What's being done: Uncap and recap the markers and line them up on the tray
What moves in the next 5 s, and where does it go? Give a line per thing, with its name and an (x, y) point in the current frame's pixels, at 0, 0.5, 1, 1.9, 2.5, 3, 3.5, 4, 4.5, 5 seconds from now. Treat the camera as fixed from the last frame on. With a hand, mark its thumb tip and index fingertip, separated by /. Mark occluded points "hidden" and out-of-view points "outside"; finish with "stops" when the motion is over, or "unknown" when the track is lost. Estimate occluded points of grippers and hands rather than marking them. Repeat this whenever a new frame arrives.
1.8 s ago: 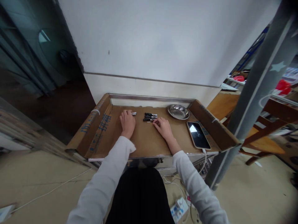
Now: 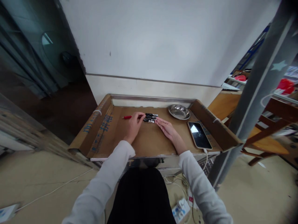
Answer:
red marker: (129, 117) (129, 117) (129, 117) (129, 117) (129, 117) (129, 117) (127, 117) (133, 116) (147, 119) (147, 116)
black marker: (146, 116) (150, 117) (146, 116) (149, 123) (151, 122) stops
left hand: (145, 117)/(144, 116) (149, 120)/(149, 113) (142, 115)/(141, 111) (145, 125)/(149, 123) (148, 123)/(150, 121) (148, 123)/(149, 120) (139, 118)/(140, 116) (133, 117)/(132, 117) (150, 121)/(152, 117) (147, 117)/(146, 111)
right hand: (158, 121)/(157, 119) (158, 121)/(156, 119) (157, 122)/(155, 120) (152, 129)/(148, 127) (156, 122)/(157, 121) (156, 122)/(156, 123) (155, 122)/(155, 123) (148, 124)/(149, 123) (156, 115)/(155, 116) (154, 118)/(152, 116)

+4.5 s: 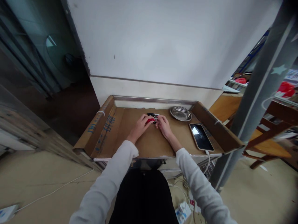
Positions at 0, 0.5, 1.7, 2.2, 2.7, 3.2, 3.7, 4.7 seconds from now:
left hand: (152, 122)/(154, 118) (149, 118)/(148, 112) (152, 127)/(152, 126) (149, 123)/(149, 121) (140, 121)/(140, 117) (145, 123)/(147, 121) (151, 124)/(151, 124) (153, 122)/(156, 120)
right hand: (158, 116)/(157, 117) (156, 119)/(154, 117) (158, 128)/(156, 125) (161, 124)/(161, 121) (164, 124)/(165, 120) (164, 125)/(162, 122) (159, 128)/(158, 127) (159, 123)/(155, 121)

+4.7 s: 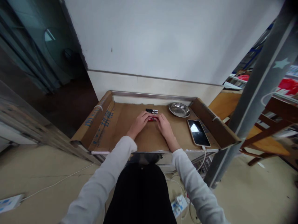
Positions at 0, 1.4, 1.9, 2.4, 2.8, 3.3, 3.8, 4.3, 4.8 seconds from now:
red marker: (152, 118) (152, 123) (147, 113) (129, 114) stops
left hand: (151, 117)/(153, 116) (154, 124)/(155, 121) (148, 115)/(148, 113) (139, 117)/(143, 113) (147, 125)/(148, 126) (151, 119)/(153, 119) (152, 119)/(152, 117) (149, 118)/(153, 113) (153, 123)/(153, 120)
right hand: (156, 119)/(153, 116) (163, 117)/(161, 117) (154, 122)/(153, 111) (158, 121)/(155, 118) (157, 122)/(157, 121) (156, 120)/(154, 120) (154, 121)/(152, 119) (156, 120)/(155, 118) (162, 121)/(161, 121)

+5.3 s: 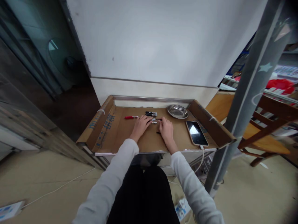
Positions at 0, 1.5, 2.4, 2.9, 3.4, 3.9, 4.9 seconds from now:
black marker: (153, 121) (127, 117) stops
black marker: hidden (150, 122) (151, 122) (149, 121) (150, 123) (130, 121) (128, 120)
black marker cap: (158, 133) (165, 131) (156, 122) (154, 122) (156, 122) hidden hidden
left hand: (152, 122)/(153, 119) (150, 125)/(150, 125) (150, 122)/(153, 122) (151, 123)/(153, 119) (152, 124)/(154, 122) (133, 122)/(134, 120) (151, 120)/(151, 120)
right hand: (160, 121)/(159, 121) (164, 131)/(165, 131) (156, 122)/(156, 121) (155, 124)/(152, 122) (158, 123)/(155, 122) (157, 123)/(154, 117) (156, 120)/(155, 120)

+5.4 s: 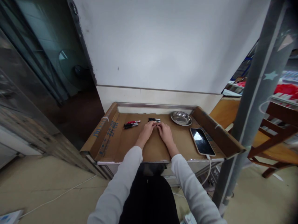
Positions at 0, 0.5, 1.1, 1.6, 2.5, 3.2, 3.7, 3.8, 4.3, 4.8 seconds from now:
black marker: (155, 121) (155, 121) (153, 128) (148, 126) (130, 128) stops
black marker: (154, 119) (154, 119) (154, 119) (154, 119) (154, 119) (154, 119) (154, 119) (154, 119) (154, 123) (153, 131)
black marker cap: hidden hidden hidden hidden (157, 123) (159, 124) (158, 123) (158, 124) (161, 128) (161, 130)
left hand: (155, 126)/(157, 124) (154, 127)/(156, 121) (152, 131)/(152, 129) (148, 129)/(149, 126) (149, 127)/(151, 124) (155, 124)/(156, 125) (155, 124)/(158, 124) (155, 123)/(158, 122) (155, 125)/(156, 120) (154, 133)/(155, 131)
right hand: (158, 126)/(157, 126) (160, 127)/(158, 126) (160, 129)/(157, 128) (155, 133)/(156, 120) (160, 126)/(158, 123) (160, 125)/(159, 125) (159, 124)/(157, 123) (159, 125)/(157, 122) (161, 128)/(159, 128) (161, 132)/(159, 131)

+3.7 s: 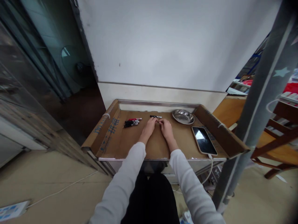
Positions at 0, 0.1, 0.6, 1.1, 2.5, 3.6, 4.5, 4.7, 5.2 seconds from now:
black marker: (156, 116) (156, 116) (155, 121) (154, 129) (132, 128) (152, 118) (154, 120) stops
black marker cap: (159, 121) (159, 122) (162, 126) (162, 128) hidden hidden hidden hidden hidden
left hand: (156, 122)/(159, 122) (157, 121)/(159, 120) (156, 123)/(158, 118) (154, 130)/(155, 129) (132, 132)/(128, 127) (150, 116)/(149, 110) (148, 122)/(152, 120) (149, 125)/(153, 123) (152, 123)/(154, 122)
right hand: (161, 122)/(159, 121) (160, 123)/(158, 120) (162, 126)/(160, 126) (162, 130)/(160, 129) (161, 132)/(161, 130) (159, 122)/(157, 119) (155, 127)/(152, 124) (158, 126)/(158, 125) (159, 122)/(157, 123)

